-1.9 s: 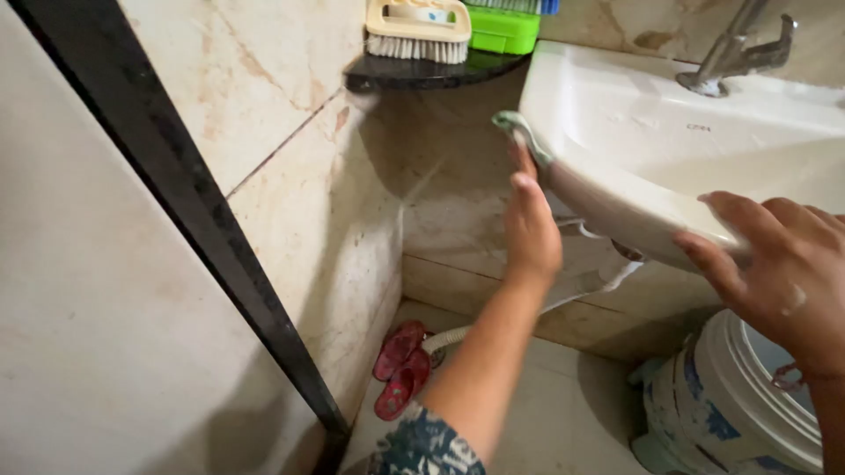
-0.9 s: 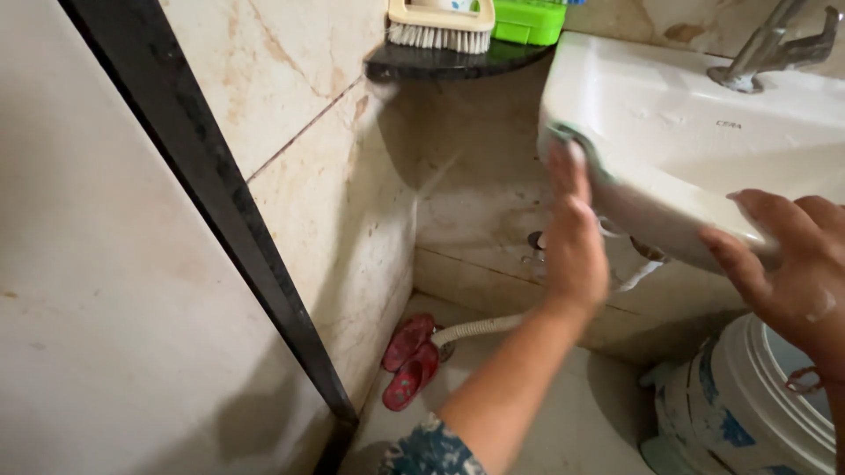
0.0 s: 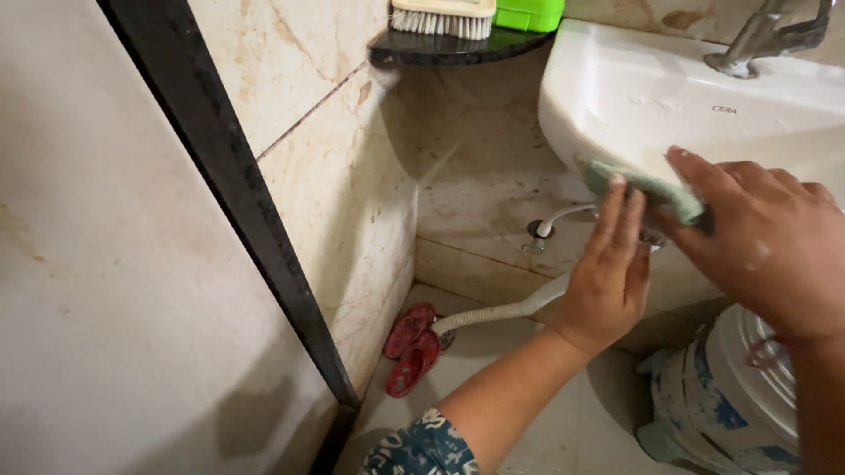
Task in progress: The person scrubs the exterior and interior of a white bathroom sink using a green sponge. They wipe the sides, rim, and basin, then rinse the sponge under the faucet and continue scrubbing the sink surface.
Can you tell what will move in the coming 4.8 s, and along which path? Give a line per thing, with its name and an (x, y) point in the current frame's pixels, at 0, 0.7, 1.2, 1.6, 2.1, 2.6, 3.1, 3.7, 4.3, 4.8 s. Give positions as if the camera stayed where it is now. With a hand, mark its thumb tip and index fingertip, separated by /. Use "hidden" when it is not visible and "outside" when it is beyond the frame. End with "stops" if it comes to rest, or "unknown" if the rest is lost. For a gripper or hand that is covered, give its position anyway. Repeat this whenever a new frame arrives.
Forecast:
green sponge: (644, 190) (616, 197) (589, 178) (562, 146) (643, 200) (624, 197) (684, 219) (679, 236) (689, 260) (704, 299)
left hand: (645, 247)/(629, 194) (583, 227)/(577, 174) (557, 204)/(555, 155) (533, 163)/(531, 119) (616, 242)/(594, 177) (606, 238)/(590, 173) (632, 204)/(686, 162) (643, 197)/(682, 178) (647, 223)/(673, 199) (663, 247)/(666, 208)
right hand: (649, 213)/(689, 155) (632, 209)/(663, 167) (612, 191)/(636, 181) (567, 169)/(602, 172) (660, 210)/(704, 198) (645, 205)/(676, 206) (688, 255)/(732, 202) (681, 255)/(705, 198) (717, 251)/(738, 217) (656, 313)/(658, 295)

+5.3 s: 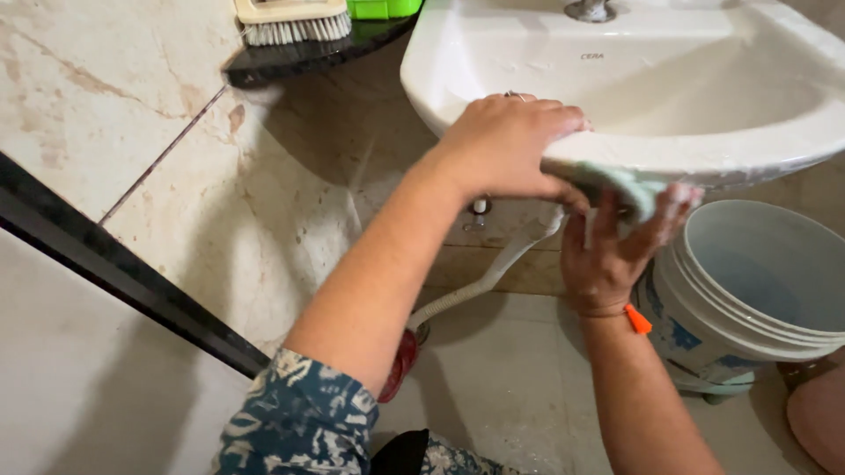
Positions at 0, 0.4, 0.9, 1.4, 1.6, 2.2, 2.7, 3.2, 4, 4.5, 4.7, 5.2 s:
green sponge: (623, 189) (795, 178) (605, 207) (817, 164) (669, 195) (731, 137) (707, 150) (696, 152) (625, 160) (705, 166) (788, 182) (736, 187)
left hand: (583, 202)/(578, 124) (578, 108)/(519, 138) (555, 100)/(526, 127) (531, 92)/(500, 137) (527, 93)/(503, 134) (516, 96)/(509, 132) (506, 86)/(515, 122) (510, 94)/(517, 124) (503, 95)/(511, 123) (505, 98)/(511, 128) (524, 111)/(511, 137) (594, 122)/(554, 151)
right hand: (585, 210)/(603, 182) (738, 206)/(819, 190) (550, 217)/(600, 211) (798, 196)/outside (560, 201)/(606, 175) (788, 101)/(734, 112) (761, 128)/(715, 153) (562, 136)/(576, 131) (647, 132)/(657, 142) (718, 168)/(754, 127) (804, 184)/outside (757, 192)/(823, 191)

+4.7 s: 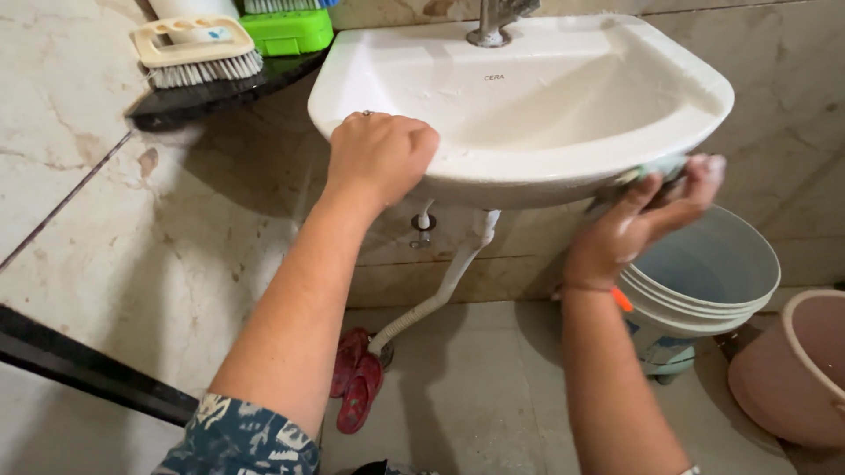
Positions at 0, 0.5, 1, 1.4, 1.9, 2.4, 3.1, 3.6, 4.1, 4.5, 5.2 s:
green sponge: (650, 174) (616, 182) (610, 184) (646, 157) (679, 141) (684, 126) (556, 196) (571, 192) (588, 188) (598, 139) (592, 135)
left hand: (423, 132)/(418, 156) (482, 138)/(457, 166) (482, 141)/(459, 165) (478, 139)/(458, 164) (479, 141)/(461, 161) (478, 146)/(461, 166) (482, 147)/(469, 167) (474, 151)/(461, 173) (473, 142)/(465, 169) (468, 136)/(468, 172) (465, 131)/(458, 169)
right hand: (658, 176)/(710, 160) (629, 185)/(684, 179) (624, 185)/(659, 167) (645, 175)/(698, 151) (676, 160)/(716, 127) (701, 138)/(738, 100) (517, 214)/(577, 211) (394, 239)/(446, 210) (548, 209)/(609, 205) (575, 194)/(573, 167) (557, 143)/(560, 145)

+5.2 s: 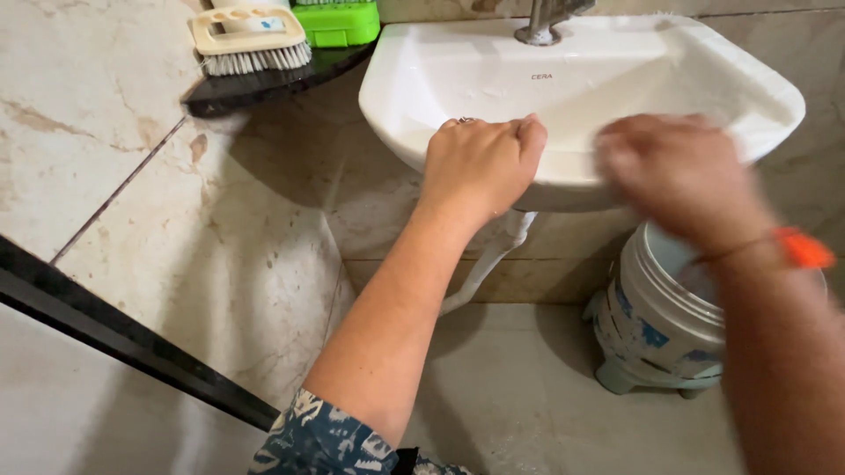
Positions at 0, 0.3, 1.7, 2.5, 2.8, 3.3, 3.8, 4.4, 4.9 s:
green sponge: (660, 130) (656, 128) (729, 118) (553, 189) (438, 168) (460, 143) (450, 166) (454, 149) (460, 156)
left hand: (529, 120)/(515, 160) (525, 113)/(509, 164) (477, 113)/(479, 134) (469, 97)/(470, 138) (415, 77)/(439, 112) (397, 61)/(454, 106) (368, 63)/(448, 108) (365, 59)/(446, 104) (368, 68)/(444, 112)
right hand: (624, 136)/(622, 140) (669, 123)/(659, 128) (758, 102)/(724, 114) (538, 229)/(501, 210) (458, 217)/(429, 182) (445, 193)/(414, 151) (443, 211)/(421, 177) (444, 197)/(408, 157) (462, 208)/(448, 177)

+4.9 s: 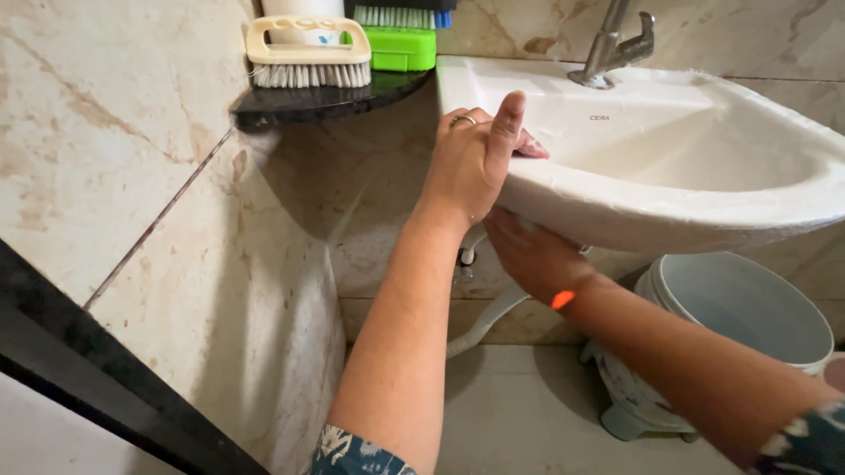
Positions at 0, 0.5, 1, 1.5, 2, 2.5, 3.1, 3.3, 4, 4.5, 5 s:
green sponge: (548, 199) (545, 205) (746, 212) (643, 252) (644, 242) (670, 223) (708, 195) (687, 188) (805, 197) (829, 196) (746, 192)
left hand: (512, 107)/(541, 155) (526, 109)/(538, 158) (537, 116)/(536, 163) (555, 129)/(544, 169) (627, 154)/(570, 186) (651, 172)/(593, 213) (638, 172)/(592, 208) (638, 174)/(597, 204) (694, 188)/(665, 214) (736, 198)/(700, 217) (674, 184)/(656, 205)
right hand: (519, 251)/(505, 219) (547, 253)/(504, 221) (679, 248)/(744, 226) (613, 274)/(643, 255) (580, 263)/(643, 245) (719, 192)/(721, 180) (709, 189)/(704, 191) (682, 185)/(680, 194) (786, 185)/(787, 198) (814, 190)/(821, 203) (744, 183)/(728, 196)

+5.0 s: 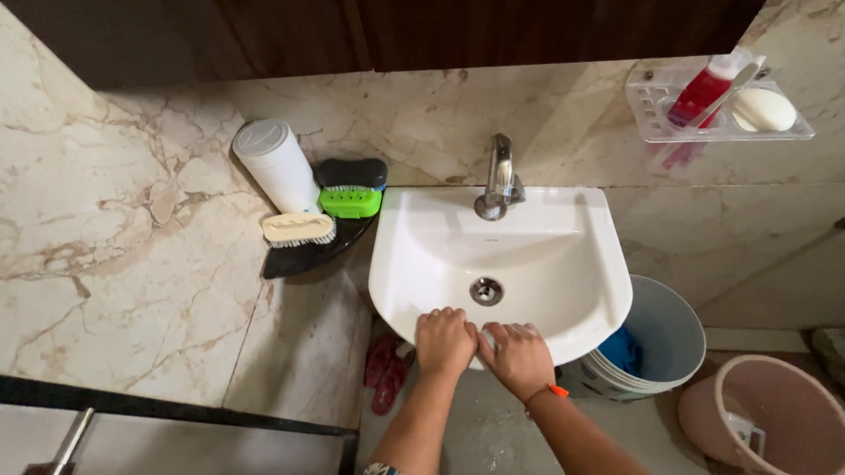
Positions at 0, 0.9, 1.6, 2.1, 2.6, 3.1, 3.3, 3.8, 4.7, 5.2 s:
green sponge: (490, 336) (493, 151) (499, 159) (502, 165) (506, 144) (515, 167) (519, 179) (520, 185) (544, 193) (492, 153)
left hand: (466, 322)/(460, 328) (464, 320)/(456, 328) (458, 308)/(452, 316) (460, 287)/(455, 299) (482, 165)/(473, 153) (514, 160)/(504, 140) (510, 165)/(504, 142) (513, 164)/(502, 139) (515, 158)/(497, 138) (495, 188)/(505, 185)
right hand: (481, 336)/(489, 332) (475, 184)/(473, 141) (490, 148)/(487, 134) (480, 194)/(486, 154) (491, 143)/(499, 136) (490, 180)/(509, 161) (495, 174)/(505, 170) (486, 192)/(511, 179) (523, 190)/(548, 180) (480, 160)/(475, 149)

